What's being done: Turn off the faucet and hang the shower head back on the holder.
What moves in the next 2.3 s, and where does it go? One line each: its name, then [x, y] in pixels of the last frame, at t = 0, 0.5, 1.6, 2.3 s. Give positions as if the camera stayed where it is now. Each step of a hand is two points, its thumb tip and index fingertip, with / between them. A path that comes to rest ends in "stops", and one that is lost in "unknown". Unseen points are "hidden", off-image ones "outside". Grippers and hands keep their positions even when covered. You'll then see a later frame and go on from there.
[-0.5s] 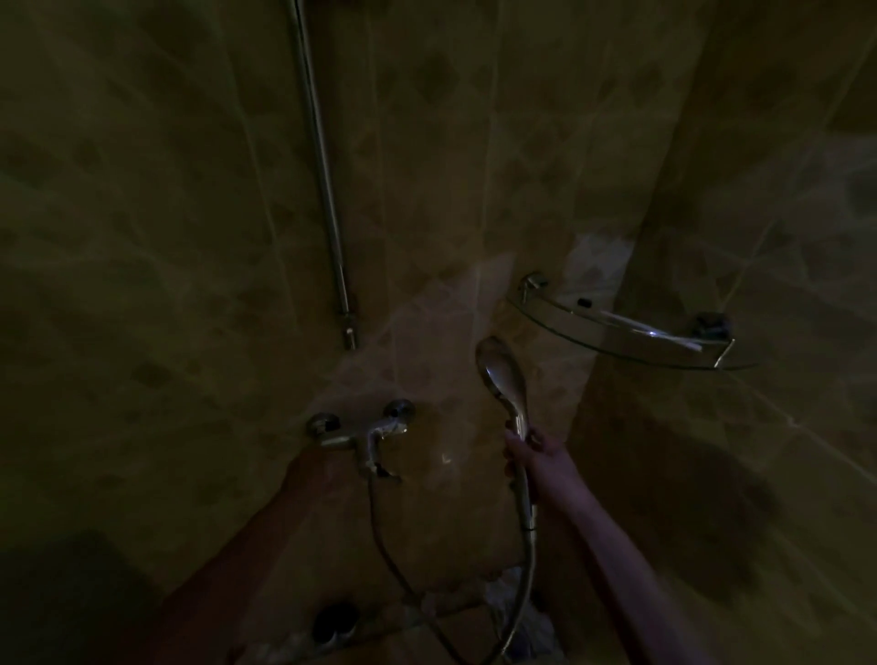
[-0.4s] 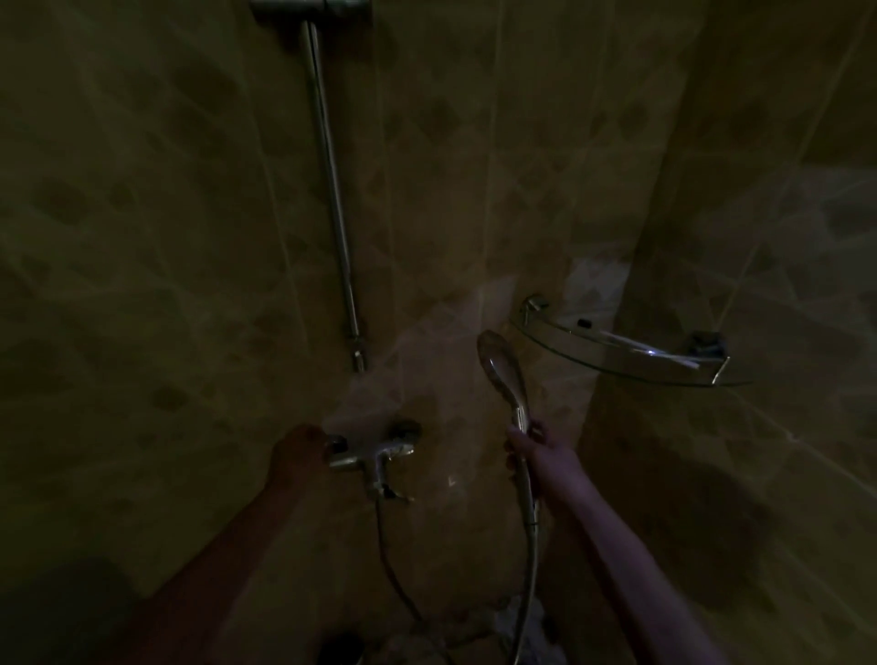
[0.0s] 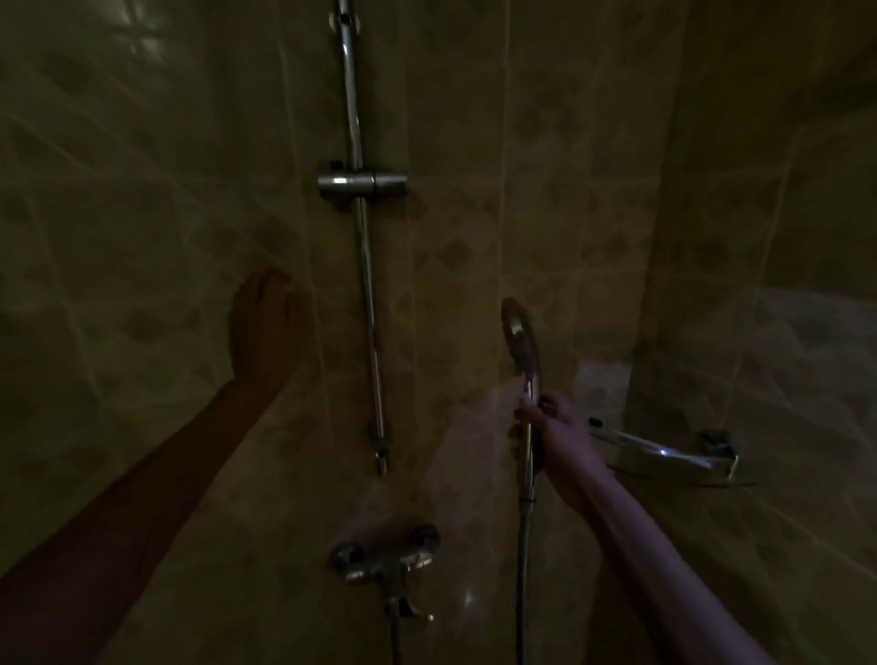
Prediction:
chrome handheld shower head: [528, 377] [508, 266] outside [394, 33]
left hand: [291, 297]/[280, 282] [300, 231]/[260, 188] [290, 228]/[257, 192] [293, 233]/[260, 197]
right hand: [524, 397]/[518, 398] [504, 285]/[490, 293] [382, 31]/[372, 45] [393, 62]/[377, 78]

